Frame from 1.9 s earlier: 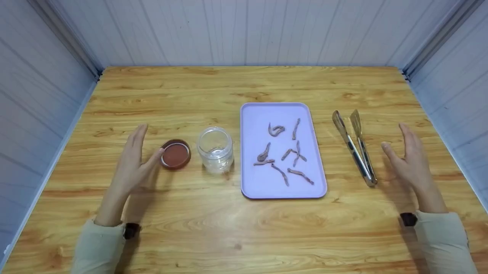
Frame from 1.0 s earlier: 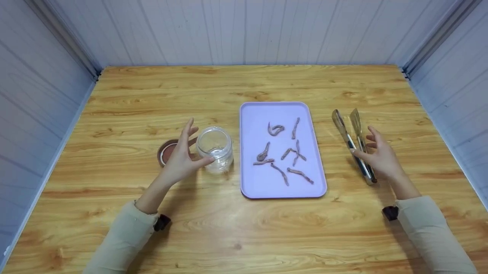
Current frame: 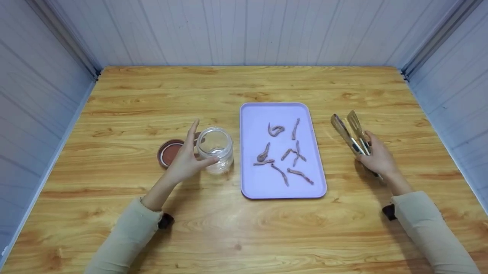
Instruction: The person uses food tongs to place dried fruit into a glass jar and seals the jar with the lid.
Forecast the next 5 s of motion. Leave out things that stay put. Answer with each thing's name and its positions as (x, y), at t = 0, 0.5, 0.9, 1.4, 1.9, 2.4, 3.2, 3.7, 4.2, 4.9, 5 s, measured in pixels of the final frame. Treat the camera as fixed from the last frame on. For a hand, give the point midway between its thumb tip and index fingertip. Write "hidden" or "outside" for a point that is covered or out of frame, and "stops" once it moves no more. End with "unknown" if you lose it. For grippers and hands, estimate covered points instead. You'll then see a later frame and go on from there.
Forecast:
metal food tongs: (356, 142) (356, 138) (360, 135) (364, 136) (351, 139) (329, 138) (308, 134) (304, 133) (303, 132) (306, 134) (306, 135)
right hand: (359, 141) (360, 139) (365, 139) (370, 143) (356, 145) (336, 144) (317, 138) stops

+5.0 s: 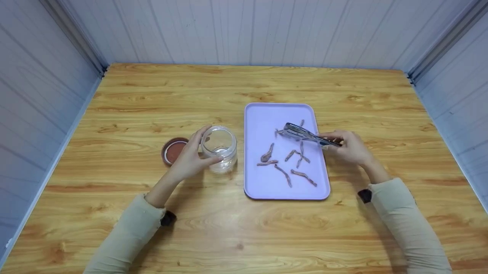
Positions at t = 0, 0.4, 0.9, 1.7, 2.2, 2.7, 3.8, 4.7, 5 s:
metal food tongs: (311, 136) (313, 136) (315, 135) (319, 123) (312, 116) (287, 119) (260, 133) (291, 115) (305, 117)
curled dried fruit strip: (281, 132) (281, 132) (283, 131) (282, 120) (272, 116) (245, 122) (227, 142) (227, 164) (227, 164)
right hand: (319, 141) (321, 140) (324, 139) (330, 126) (324, 120) (299, 123) (270, 135) (302, 121) (316, 122)

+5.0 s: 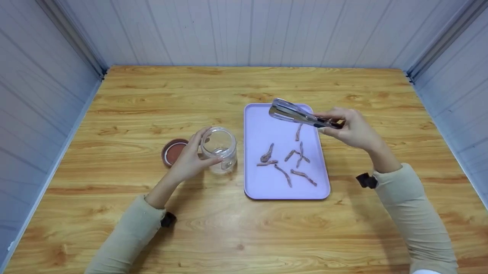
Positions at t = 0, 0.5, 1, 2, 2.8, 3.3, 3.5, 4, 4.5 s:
metal food tongs: (303, 117) (319, 119) (322, 123) (321, 125) (322, 125) (320, 123) (318, 122) (307, 118) (286, 117)
straight dried fruit strip: (299, 131) (299, 131) (299, 131) (299, 131) (306, 131) (303, 128) (299, 126) (287, 123) (266, 123)
right hand: (314, 122) (327, 124) (330, 128) (329, 131) (332, 131) (331, 130) (329, 128) (318, 124) (298, 123)

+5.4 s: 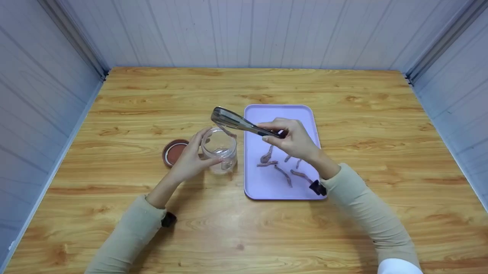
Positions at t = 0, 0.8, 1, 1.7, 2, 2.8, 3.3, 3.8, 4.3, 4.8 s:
metal food tongs: (246, 126) (244, 131) (250, 129) (290, 131) (301, 140) (298, 148) (295, 149) (295, 150) (296, 148) (299, 145)
straight dried fruit strip: (226, 131) (221, 156) hidden hidden hidden hidden hidden hidden hidden hidden
right hand: (258, 132) (256, 137) (263, 134) (299, 136) (309, 145) (309, 153) (304, 155) (304, 155) (307, 153) (309, 151)

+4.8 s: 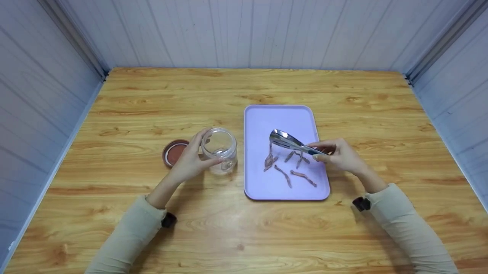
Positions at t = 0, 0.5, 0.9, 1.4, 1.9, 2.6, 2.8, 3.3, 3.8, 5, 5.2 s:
metal food tongs: (299, 145) (302, 141) (304, 138) (304, 132) (300, 124) (293, 115) (288, 113) (271, 114) (253, 125) (313, 126) (319, 133)
looped dried fruit strip: (270, 156) (272, 147) (273, 142) (273, 137) (268, 130) (259, 123) (253, 122) (236, 124) (221, 138) (221, 163) hidden
right hand: (309, 151) (311, 148) (314, 145) (315, 139) (313, 131) (306, 122) (301, 120) (285, 119) (267, 130) (324, 132) (328, 139)

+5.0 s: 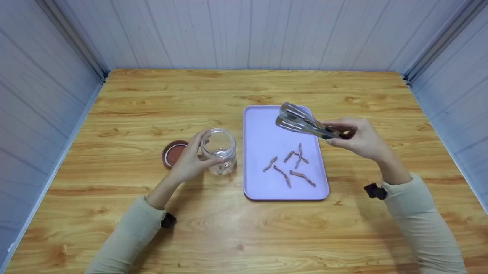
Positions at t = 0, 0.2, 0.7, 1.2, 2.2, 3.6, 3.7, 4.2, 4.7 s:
metal food tongs: (312, 126) (318, 133) (323, 163) (321, 171) (321, 170) (322, 145) (321, 144) (318, 134) (311, 127)
long dried fruit strip: (303, 177) (303, 177) (303, 177) (303, 177) (305, 178) (295, 152) (294, 151) (288, 143) (280, 137)
right hand: (323, 132) (327, 139) (332, 166) (330, 174) (329, 173) (332, 151) (331, 148) (329, 138) (322, 131)

